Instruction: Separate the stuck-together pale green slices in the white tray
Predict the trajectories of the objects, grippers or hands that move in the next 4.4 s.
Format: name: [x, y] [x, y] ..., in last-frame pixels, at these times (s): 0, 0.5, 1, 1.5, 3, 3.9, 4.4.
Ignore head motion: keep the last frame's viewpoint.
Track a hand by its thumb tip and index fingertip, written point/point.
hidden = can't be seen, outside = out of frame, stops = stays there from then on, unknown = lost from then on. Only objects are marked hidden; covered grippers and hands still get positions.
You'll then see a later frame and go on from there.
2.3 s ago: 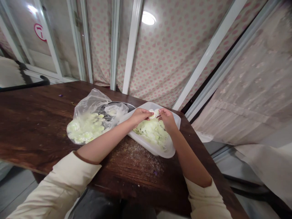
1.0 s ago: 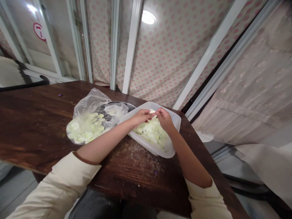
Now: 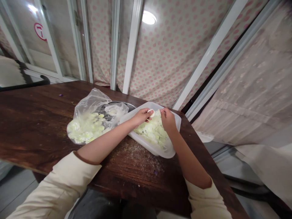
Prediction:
left hand: [155, 111]/[152, 115] [157, 113]/[156, 117] [155, 114]/[155, 117] [156, 112]/[153, 117] [157, 119]/[151, 119] [158, 116]/[150, 119] [153, 107]/[156, 117]
right hand: [162, 110]/[161, 115] [157, 112]/[157, 116] [157, 112]/[157, 117] [163, 109]/[163, 115] [160, 110]/[161, 117] [158, 111]/[161, 118] [150, 116]/[153, 119]

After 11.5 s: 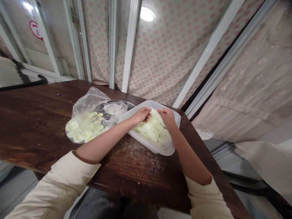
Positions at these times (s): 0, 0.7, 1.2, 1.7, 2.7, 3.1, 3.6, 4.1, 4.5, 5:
left hand: [152, 110]/[150, 113] [152, 108]/[150, 114] [155, 109]/[153, 116] [156, 110]/[151, 118] [156, 110]/[150, 116] [153, 109]/[149, 113] [154, 111]/[152, 114] [142, 126]/[145, 120] [140, 125]/[142, 120] [140, 127]/[141, 124]
right hand: [158, 109]/[164, 116] [156, 109]/[159, 116] [155, 109]/[152, 113] [159, 108]/[160, 107] [156, 109]/[157, 114] [161, 108]/[161, 113] [154, 110]/[154, 114] [161, 107]/[162, 115] [159, 108]/[160, 115] [163, 107]/[161, 112]

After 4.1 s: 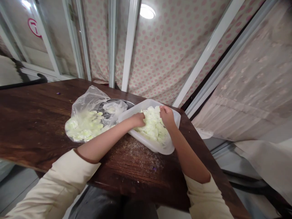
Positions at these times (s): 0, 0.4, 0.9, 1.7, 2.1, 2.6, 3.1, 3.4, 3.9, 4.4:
left hand: [142, 125]/[144, 119] [140, 124]/[142, 119] [139, 126]/[140, 123] [150, 117]/[149, 110] [154, 120]/[152, 112] [155, 118]/[154, 114] [157, 114]/[152, 115] [156, 113]/[152, 117] stops
right hand: [161, 106]/[162, 114] [159, 107]/[160, 114] [163, 106]/[161, 111] [158, 107]/[155, 113] [154, 115]/[157, 119] [150, 113]/[151, 121] [153, 113]/[155, 114] [154, 111]/[155, 117] [152, 110]/[153, 113] [159, 108]/[160, 114]

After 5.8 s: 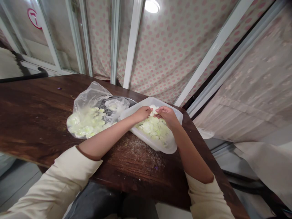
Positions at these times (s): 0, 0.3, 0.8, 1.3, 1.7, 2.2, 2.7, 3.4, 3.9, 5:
round stack of pale green slices: hidden hidden hidden hidden hidden hidden hidden [103, 102] [132, 104] [156, 113]
left hand: [154, 109]/[150, 115] [153, 110]/[150, 115] [155, 112]/[149, 117] [158, 117]/[148, 118] [158, 112]/[147, 115] [154, 106]/[151, 115] [110, 105]/[106, 107] [105, 105]/[102, 103] [135, 108]/[133, 106] [158, 115]/[155, 116]
right hand: [155, 110]/[158, 112] [160, 105]/[159, 110] [158, 109]/[162, 109] [156, 111]/[160, 112] [159, 108]/[160, 109] [153, 114]/[153, 114] [158, 106]/[155, 114] [157, 107]/[155, 115] [157, 107]/[155, 115] [156, 109]/[157, 122]

